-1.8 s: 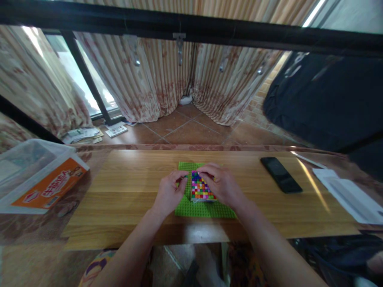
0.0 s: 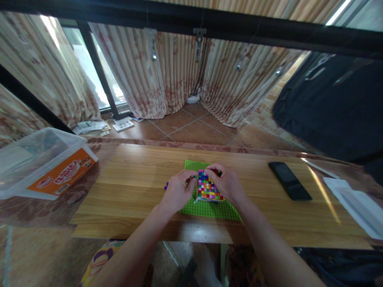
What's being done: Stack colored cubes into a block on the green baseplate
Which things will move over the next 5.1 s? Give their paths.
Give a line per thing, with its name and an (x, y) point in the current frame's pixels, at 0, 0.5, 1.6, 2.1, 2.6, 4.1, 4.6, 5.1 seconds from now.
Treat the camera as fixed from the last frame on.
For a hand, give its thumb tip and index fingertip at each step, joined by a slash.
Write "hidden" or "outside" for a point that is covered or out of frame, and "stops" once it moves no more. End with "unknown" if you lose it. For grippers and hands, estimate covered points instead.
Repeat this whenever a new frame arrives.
yellow-green cube: hidden hidden (196, 173) (197, 174) (197, 174) (208, 173) stops
left hand: (194, 180)/(201, 178) (194, 179)/(200, 177) (198, 178)/(201, 175) (198, 177)/(199, 179) (198, 176)/(198, 181) (176, 179)/(178, 184) (176, 180)/(178, 184) (179, 175)/(181, 177)
right hand: (207, 170)/(204, 173) (206, 171)/(204, 174) (198, 179)/(194, 176) (199, 179)/(194, 177) (198, 179)/(196, 178) (209, 175)/(208, 175) (208, 175)/(209, 173) (206, 176)/(208, 172)

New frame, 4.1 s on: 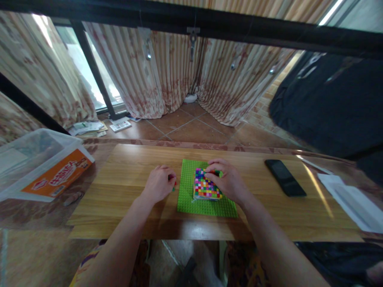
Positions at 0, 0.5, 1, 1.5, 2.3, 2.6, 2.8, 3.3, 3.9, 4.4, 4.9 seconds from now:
pale pink cube: hidden hidden (178, 172) (183, 171) (192, 174) (203, 168) (209, 168) (207, 174) (210, 171) (207, 171) (207, 173)
left hand: (173, 178)/(175, 183) (174, 179)/(176, 183) (177, 174)/(179, 176) (185, 171)/(186, 170) (194, 173)/(194, 177) (185, 170)/(186, 173) (175, 171)/(177, 173) (173, 179)/(176, 182) (167, 180)/(174, 180) (164, 182)/(172, 183) (174, 183)/(174, 181)
right hand: (206, 174)/(205, 174) (205, 173)/(206, 172) (203, 175)/(205, 171) (207, 167)/(206, 164) (193, 177)/(192, 177) (205, 169)/(204, 170) (211, 168)/(210, 170) (207, 173)/(208, 176) (212, 168)/(211, 172) (209, 171)/(208, 173) (208, 171)/(207, 173)

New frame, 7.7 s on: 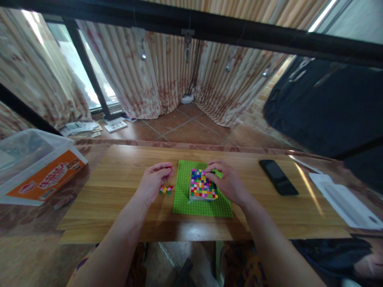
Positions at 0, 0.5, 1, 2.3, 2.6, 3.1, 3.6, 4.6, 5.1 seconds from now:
magenta cube: hidden hidden hidden (186, 178) (188, 175) (205, 169) (207, 174) stops
left hand: (173, 171)/(172, 167) (174, 171)/(173, 167) (175, 171)/(173, 167) (188, 175)/(186, 172) (189, 176)/(187, 173) (185, 173)/(183, 170) (184, 172)/(182, 169) (186, 173)/(184, 172) (184, 170)/(184, 171)
right hand: (205, 173)/(205, 174) (205, 173)/(204, 174) (202, 174)/(204, 172) (187, 181)/(186, 179) (188, 179)/(186, 179) (208, 169)/(205, 170) (207, 174)/(207, 176) (204, 175)/(204, 173) (214, 163)/(210, 164)

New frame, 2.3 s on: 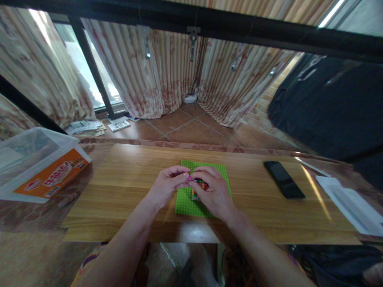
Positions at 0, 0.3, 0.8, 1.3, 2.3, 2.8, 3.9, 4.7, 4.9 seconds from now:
magenta cube: (190, 179) (191, 175) (209, 170) (211, 175) stops
red cube: hidden hidden hidden hidden (185, 172) (184, 171) (193, 179) (214, 173) (212, 174)
left hand: (192, 175)/(189, 172) (193, 177)/(191, 173) (188, 173)/(186, 170) (187, 172)/(185, 169) (190, 173)/(187, 172) (188, 170)/(187, 171) (197, 181)/(196, 183) (190, 173)/(187, 177) (189, 172)/(186, 175)
right hand: (190, 182)/(189, 179) (191, 180)/(190, 179) (212, 170)/(209, 170) (210, 175)/(211, 176) (208, 175)/(207, 173) (218, 164)/(213, 164) (195, 183)/(190, 181) (216, 173)/(214, 174) (215, 175)/(213, 176)

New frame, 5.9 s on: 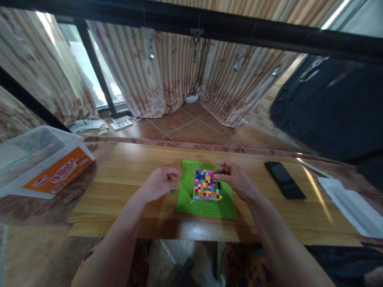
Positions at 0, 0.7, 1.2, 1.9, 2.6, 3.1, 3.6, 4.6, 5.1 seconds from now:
pale pink cube: hidden hidden (183, 171) (196, 177) (197, 175) (218, 163) (219, 174) (222, 170) (216, 173)
red cube: (176, 185) (175, 184) (183, 173) (194, 177) (193, 174) (193, 172) (193, 171) stops
left hand: (181, 183)/(182, 182) (175, 187)/(178, 189) (182, 177)/(187, 176) (196, 179)/(195, 175) (200, 179)/(198, 178) (196, 175)/(194, 175) (196, 174)/(194, 171) (194, 172)/(190, 169) (195, 172)/(191, 170)
right hand: (213, 176)/(215, 165) (213, 172)/(215, 163) (214, 168)/(213, 163) (196, 181)/(195, 178) (199, 177)/(197, 179) (220, 166)/(217, 167) (220, 175)/(218, 177) (223, 169)/(221, 173) (217, 172)/(214, 176)

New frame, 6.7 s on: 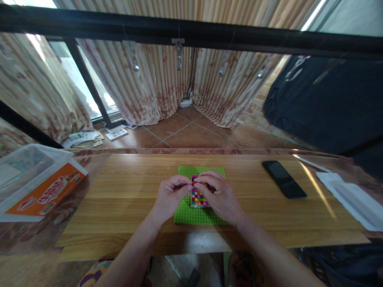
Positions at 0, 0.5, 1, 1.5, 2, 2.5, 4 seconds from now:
red cube: (194, 184) (218, 177) (216, 180) (215, 179) (214, 181) (215, 177) (213, 177)
green cube: hidden (173, 197) (173, 197) (173, 197) (174, 196) (182, 185) (193, 181)
left hand: (195, 188)/(193, 187) (177, 179)/(176, 180) (173, 178)/(173, 179) (168, 182)/(169, 181) (172, 198)/(175, 199) (181, 187)/(186, 187) (192, 183)/(194, 185)
right hand: (196, 186)/(193, 184) (220, 178)/(219, 180) (215, 180)/(217, 182) (215, 183)/(213, 180) (215, 185)/(214, 180) (215, 177)/(214, 175) (212, 177)/(210, 177)

